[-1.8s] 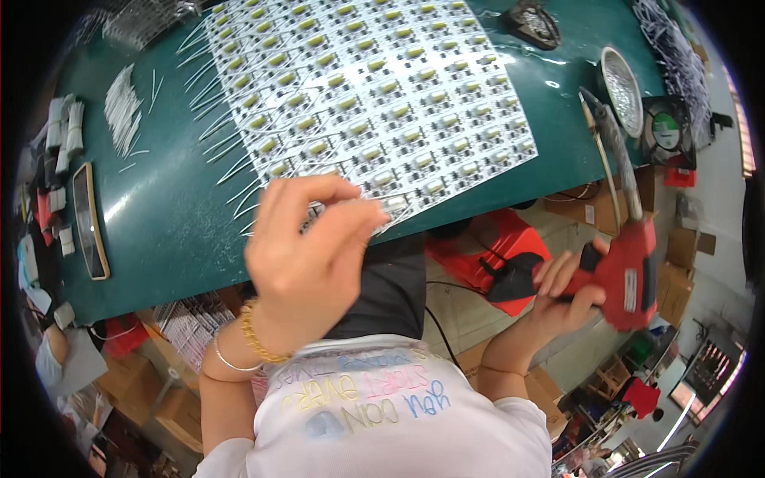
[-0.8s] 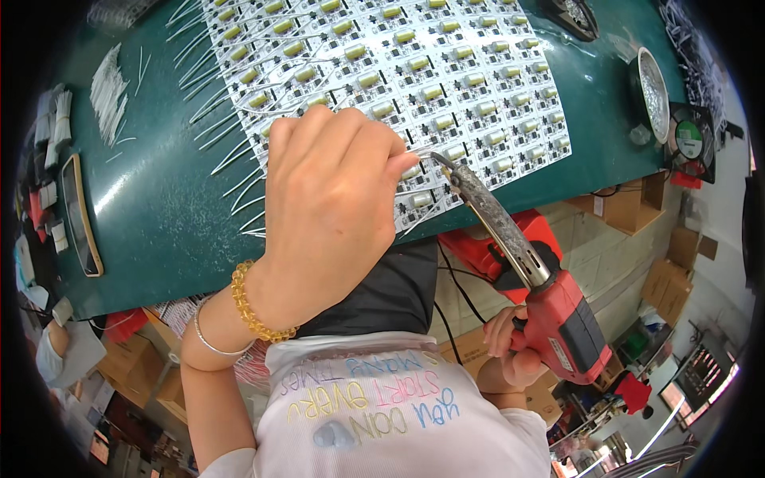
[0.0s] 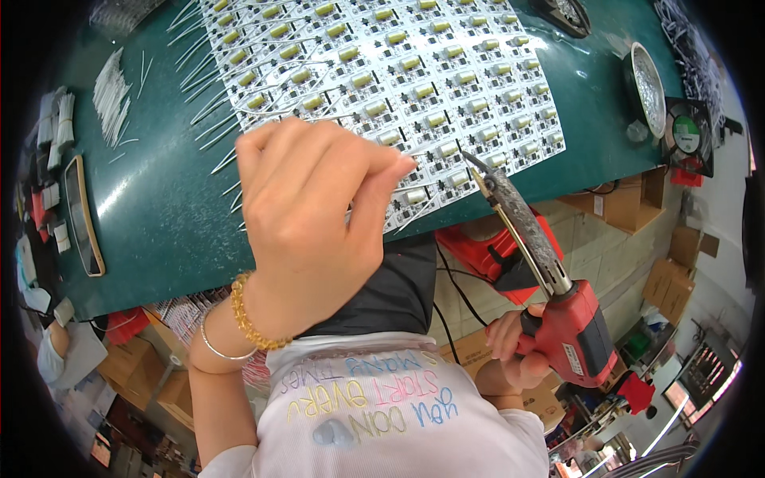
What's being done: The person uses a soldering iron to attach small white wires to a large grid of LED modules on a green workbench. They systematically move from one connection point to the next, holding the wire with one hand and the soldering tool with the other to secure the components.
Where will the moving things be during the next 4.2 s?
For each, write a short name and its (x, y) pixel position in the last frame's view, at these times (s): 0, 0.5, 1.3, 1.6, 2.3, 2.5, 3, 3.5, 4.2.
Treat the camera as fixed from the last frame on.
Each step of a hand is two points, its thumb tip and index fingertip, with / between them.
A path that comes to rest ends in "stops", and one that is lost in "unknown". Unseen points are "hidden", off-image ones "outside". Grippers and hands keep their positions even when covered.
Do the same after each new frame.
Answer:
red soldering gun: (563, 295) (540, 292) (563, 286) (569, 271) (534, 268) (549, 276) (564, 276) (546, 276) (543, 274)
small bunch of white wires: (412, 160) (417, 173) (419, 178) (396, 116) (400, 127) (402, 127) (406, 136) (408, 147) (410, 149)
left hand: (389, 163)/(386, 171) (401, 180)/(395, 196) (393, 177)/(394, 183) (365, 127)/(363, 125) (381, 131)/(372, 133) (380, 130)/(371, 132) (379, 133)/(372, 140) (392, 154)/(390, 161) (396, 153)/(392, 166)
right hand: (533, 372)/(527, 292) (526, 350)/(516, 302) (545, 360)/(528, 291) (544, 355)/(536, 274) (498, 324)/(505, 295) (521, 342)/(515, 292) (540, 359)/(528, 276) (526, 356)/(519, 283) (531, 353)/(519, 282)

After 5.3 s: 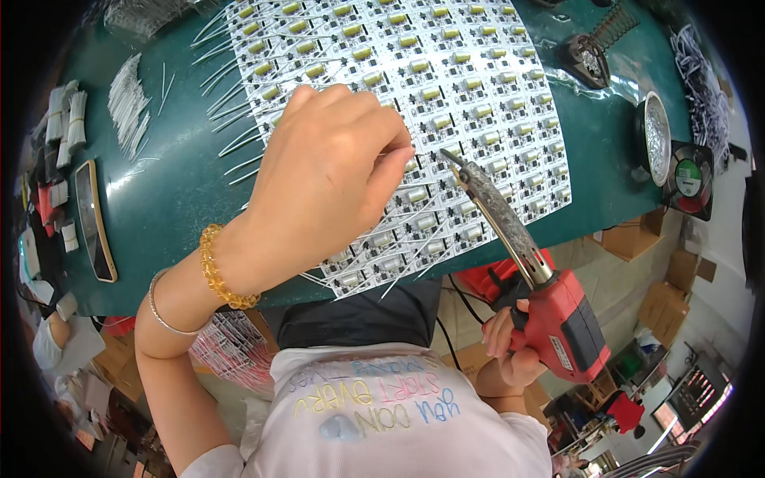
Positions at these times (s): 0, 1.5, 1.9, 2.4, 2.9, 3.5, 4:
red soldering gun: (544, 284) (537, 274) (562, 269) (583, 231) (574, 244) (585, 260) (576, 268)
small bunch of white wires: hidden hidden hidden (144, 133) (143, 125) (166, 123) (228, 150)
left hand: (394, 152)/(389, 152) (399, 149)/(385, 158) (403, 150)/(386, 159) (147, 141)/(137, 126) (126, 126)/(126, 121) (155, 124)/(154, 124) (217, 163)/(216, 165)
right hand: (516, 365)/(521, 296) (523, 353)/(518, 290) (538, 356)/(527, 278) (562, 319)/(543, 247) (549, 331)/(536, 258) (553, 337)/(545, 269) (545, 345)/(532, 276)

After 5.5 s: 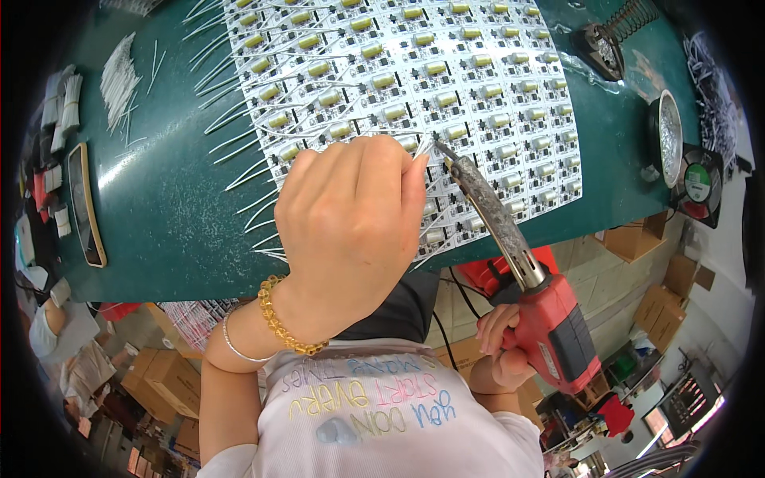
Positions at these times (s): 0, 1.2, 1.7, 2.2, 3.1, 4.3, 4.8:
red soldering gun: (537, 289) (560, 272) (545, 252) (547, 252) (568, 267) (544, 270) (573, 270)
small bunch of white wires: (422, 149) (409, 92) (409, 98) (410, 97) (417, 93) (418, 117) (380, 85)
left hand: (413, 161)/(402, 178) (392, 101)/(379, 97) (399, 103)/(376, 103) (395, 101)/(373, 102) (381, 110)/(378, 103) (401, 126)/(389, 133) (357, 92)/(348, 87)
right hand: (517, 325)/(506, 313) (525, 363)/(529, 274) (522, 340)/(513, 278) (512, 342)/(523, 266) (539, 355)/(531, 269) (520, 361)/(518, 274) (539, 353)/(532, 269)

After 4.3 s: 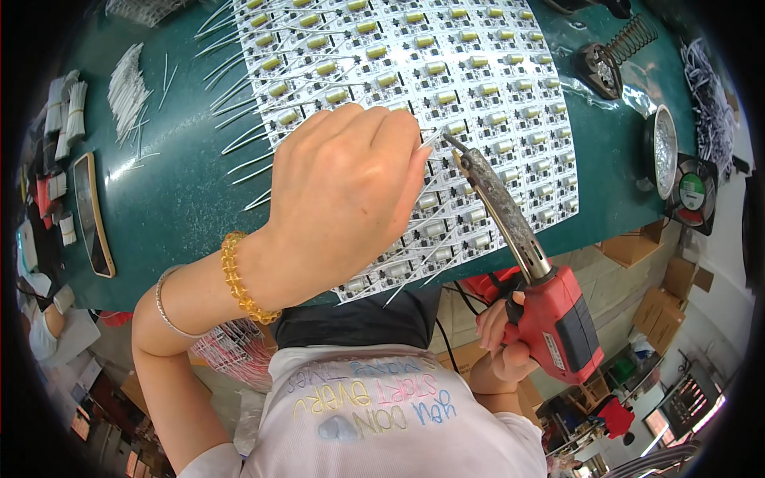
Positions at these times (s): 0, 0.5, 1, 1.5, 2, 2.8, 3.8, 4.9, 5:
red soldering gun: (543, 281) (570, 281) (573, 285) (551, 254) (561, 262) (566, 262) (540, 263) (633, 258) (600, 231)
small bunch of white wires: (428, 142) (395, 113) (407, 99) (406, 99) (406, 99) (412, 130) (414, 118) (388, 61) (392, 65)
left hand: (412, 150)/(401, 158) (373, 119)/(364, 115) (388, 103)/(380, 104) (392, 105)/(383, 102) (392, 105)/(381, 103) (394, 133)/(389, 132) (399, 133)/(390, 133) (367, 70)/(362, 66) (376, 71)/(369, 68)
right hand: (521, 366)/(519, 284) (538, 358)/(531, 280) (518, 342)/(529, 291) (525, 341)/(526, 271) (531, 345)/(528, 275) (543, 354)/(534, 267) (507, 344)/(509, 275) (558, 344)/(569, 280) (553, 334)/(561, 260)

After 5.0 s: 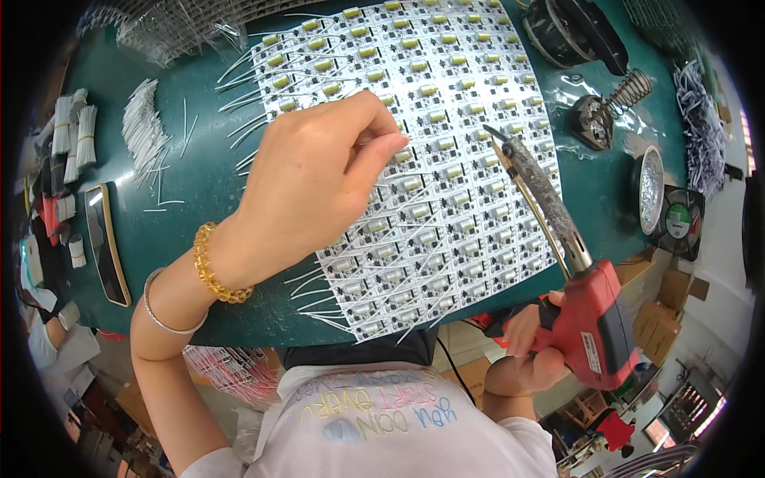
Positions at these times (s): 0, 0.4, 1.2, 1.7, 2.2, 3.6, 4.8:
red soldering gun: (582, 274) (544, 274) (544, 277) (544, 275) (545, 273) (549, 282) (532, 283)
small bunch of white wires: (405, 136) (407, 144) (408, 141) (407, 141) (408, 141) (416, 163) (414, 161)
left hand: (391, 142)/(385, 138) (392, 145)/(387, 141) (393, 145)/(388, 141) (395, 144)/(388, 141) (395, 144)/(388, 141) (395, 173)/(391, 175) (397, 169)/(391, 177)
right hand: (538, 363)/(547, 298) (516, 357)/(523, 295) (510, 359)/(521, 292) unknown

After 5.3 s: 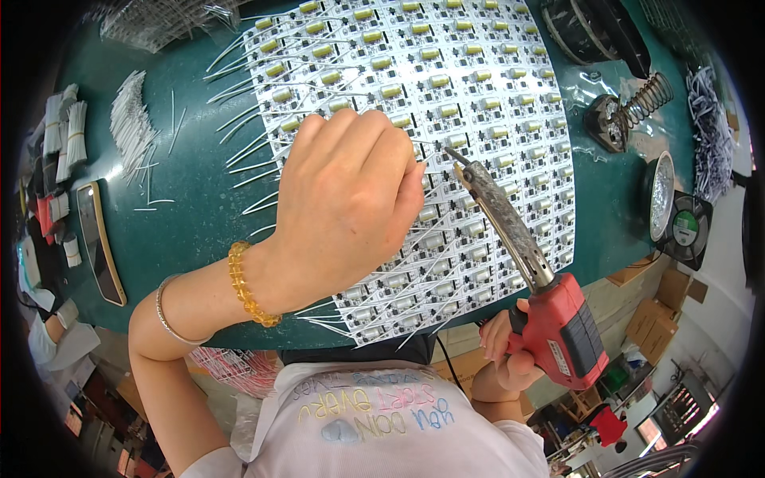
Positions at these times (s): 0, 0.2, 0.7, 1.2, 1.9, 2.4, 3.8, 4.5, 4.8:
red soldering gun: (545, 288) (560, 281) (587, 276) (588, 284) (589, 278) (591, 270) (571, 250) (566, 264) (564, 261)
small bunch of white wires: hidden hidden hidden hidden (133, 155) (180, 172) (414, 107) stops
left hand: (403, 166)/(397, 177) (405, 167)/(395, 176) (236, 166)/(229, 144) (137, 166)/(132, 155) (122, 152)/(120, 150) (156, 185)/(167, 167) (401, 117)/(385, 113) (397, 116)/(383, 112) (394, 117)/(382, 113)
right hand: (504, 356)/(521, 295) (536, 364)/(530, 288) (560, 355)/(541, 283) (557, 357)/(540, 286) (554, 351)/(546, 282) (559, 346)/(547, 279) (540, 357)/(542, 274) (546, 353)/(542, 277) (539, 354)/(532, 273)

